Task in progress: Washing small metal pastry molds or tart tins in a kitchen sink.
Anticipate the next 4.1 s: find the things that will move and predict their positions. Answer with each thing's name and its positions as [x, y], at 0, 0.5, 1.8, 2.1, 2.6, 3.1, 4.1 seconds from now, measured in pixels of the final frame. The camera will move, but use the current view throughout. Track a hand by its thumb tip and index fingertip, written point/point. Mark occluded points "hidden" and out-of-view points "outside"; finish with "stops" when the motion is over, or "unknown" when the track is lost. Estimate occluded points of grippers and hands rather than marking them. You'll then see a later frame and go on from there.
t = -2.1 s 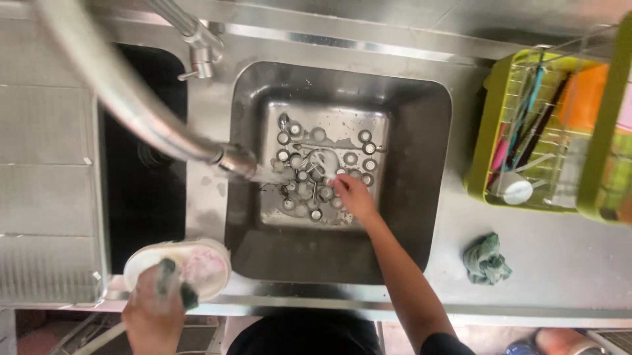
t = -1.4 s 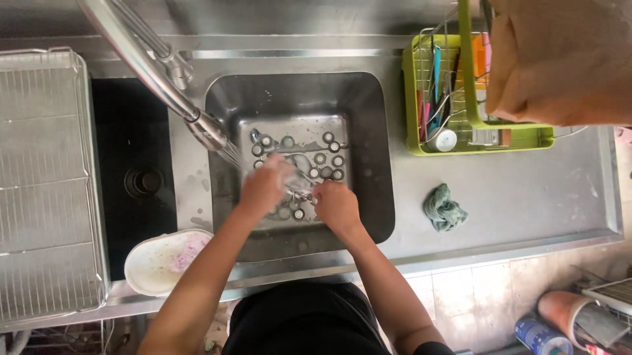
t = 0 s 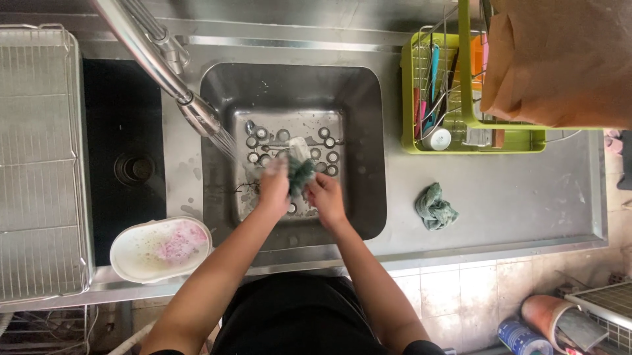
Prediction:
dark green scrubbing cloth: [299, 176] [308, 181] [315, 174] [313, 173] [303, 177] stops
metal wire mixer beater: [300, 154] [317, 162] [322, 190] [319, 181] [309, 170] [308, 172] [316, 182]
left hand: [284, 157]/[291, 159] [303, 183]/[304, 175] [316, 180]/[314, 156] [304, 178]/[312, 159] [312, 188]/[302, 152] [309, 184]/[308, 155] [311, 179]/[306, 157]
right hand: [309, 183]/[306, 187] [317, 155]/[314, 150] [328, 153]/[312, 165] [323, 154]/[312, 172] [314, 165]/[302, 160] [316, 175]/[304, 175] [325, 160]/[305, 157]

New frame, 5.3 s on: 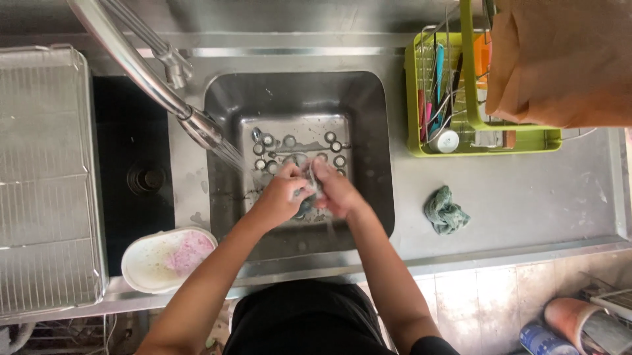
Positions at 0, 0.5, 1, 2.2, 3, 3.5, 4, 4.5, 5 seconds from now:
dark green scrubbing cloth: [304, 199] [295, 191] [307, 187] [291, 185] [294, 173] [226, 199] [164, 264] [182, 267] [181, 268]
metal wire mixer beater: [315, 183] [318, 186] [321, 188] [314, 180] [313, 170] [257, 175] [243, 160] [246, 163] [239, 160]
left hand: [311, 194]/[307, 189] [303, 177]/[302, 176] [319, 195]/[317, 190] [304, 174]/[312, 163] [304, 160]/[303, 150] [226, 189]/[226, 188] [171, 260]/[171, 255] [186, 256]/[181, 259] [184, 257]/[179, 260]
right hand: [319, 158]/[306, 166] [321, 158]/[309, 169] [317, 157]/[310, 164] [301, 197]/[301, 174] [308, 192]/[308, 190] [255, 184]/[254, 181] [234, 167]/[231, 166] [241, 174]/[239, 171] [237, 174]/[233, 166]

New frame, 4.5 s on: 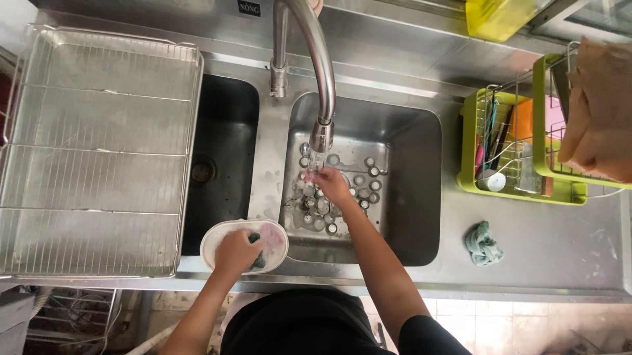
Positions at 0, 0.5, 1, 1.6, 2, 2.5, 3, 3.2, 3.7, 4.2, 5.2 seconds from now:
dark green scrubbing cloth: [256, 250] [255, 251] [255, 250] [276, 229] [334, 194] [340, 184] [334, 170] [327, 175] [278, 201] [263, 244] [257, 244]
metal wire mixer beater: [315, 168] [317, 163] [317, 159] [334, 169] [337, 167] [345, 162] [343, 170] [340, 174] [313, 168] [313, 161] [319, 157]
left hand: [262, 241]/[253, 244] [261, 241]/[252, 245] [261, 240]/[254, 244] [283, 214]/[281, 210] [346, 181]/[338, 175] [345, 168]/[341, 171] [340, 159]/[337, 154] [338, 170]/[336, 168] [281, 189]/[278, 183] [273, 242]/[264, 231] [269, 240]/[257, 238]
right hand: [310, 176]/[306, 173] [312, 175]/[310, 168] [315, 172]/[313, 169] [333, 181]/[327, 188] [343, 186]/[338, 194] [354, 183]/[353, 195] [351, 187]/[351, 196] [349, 187]/[347, 198] [313, 177]/[310, 174] [302, 175]/[302, 163] [313, 148]/[305, 143]

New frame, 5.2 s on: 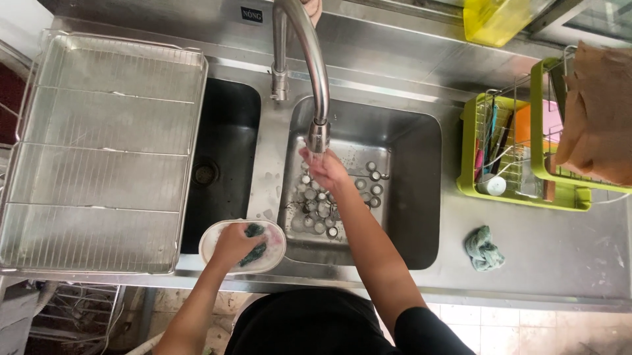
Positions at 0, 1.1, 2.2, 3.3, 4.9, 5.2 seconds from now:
dark green scrubbing cloth: [254, 243] [257, 243] [256, 247] [209, 273] hidden [235, 258]
metal wire mixer beater: [316, 158] [314, 172] [499, 201] hidden hidden hidden
left hand: [265, 239]/[254, 237] [267, 234]/[262, 229] [255, 255]/[259, 233] [218, 277]/[209, 260] unknown
right hand: [311, 149]/[303, 144] [308, 181]/[310, 180] [489, 215]/[494, 215] [340, 196]/[348, 192] [321, 202]/[312, 198] [323, 198]/[317, 190]

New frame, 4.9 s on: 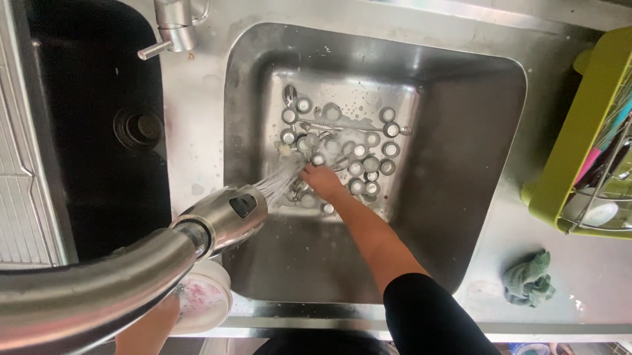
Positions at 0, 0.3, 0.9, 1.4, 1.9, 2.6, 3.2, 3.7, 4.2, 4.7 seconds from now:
dark green scrubbing cloth: hidden [176, 292] [169, 287] [167, 286] [164, 302] [127, 327] [151, 308] [153, 328] outside [297, 279]
bunch of metal spoons: hidden hidden hidden [294, 149] [306, 189] [350, 243] [330, 293] [302, 307] [302, 317] [322, 316]
right hand: [315, 179]/[303, 173] [317, 175]/[310, 163] [312, 188]/[312, 184] [299, 159]/[303, 156] [297, 199]/[302, 199] [336, 255]/[336, 245] [296, 304]/[300, 286] [305, 298]/[302, 301] [298, 309]/[289, 302] [304, 308]/[305, 293]

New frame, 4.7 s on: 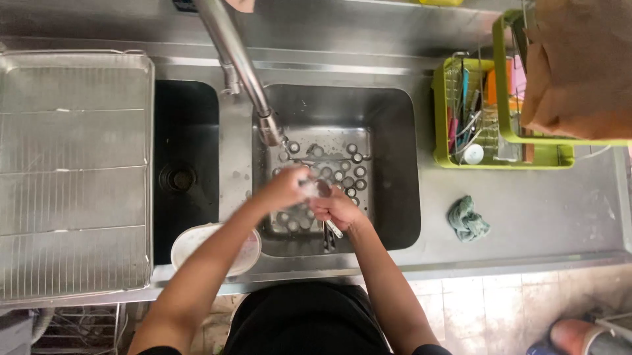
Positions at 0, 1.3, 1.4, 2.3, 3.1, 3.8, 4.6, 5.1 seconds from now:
dark green scrubbing cloth: [307, 185] [314, 177] [318, 179] [317, 209] [323, 187] [316, 178] [227, 247] [217, 247]
bunch of metal spoons: [326, 205] [330, 201] [329, 202] [336, 169] [334, 171] [332, 198] [287, 175] [280, 165]
left hand: [311, 190]/[314, 180] [322, 182]/[324, 172] [326, 184]/[326, 174] [328, 195]/[326, 200] [324, 192]/[320, 177] [313, 187]/[321, 163] [233, 256]/[231, 235] [230, 251]/[226, 225]
right hand: [314, 202]/[313, 192] [322, 195]/[314, 178] [321, 195]/[313, 179] [345, 154]/[332, 158] [329, 169]/[320, 172] [317, 192]/[320, 197] [273, 166]/[268, 163] [271, 158]/[267, 161]

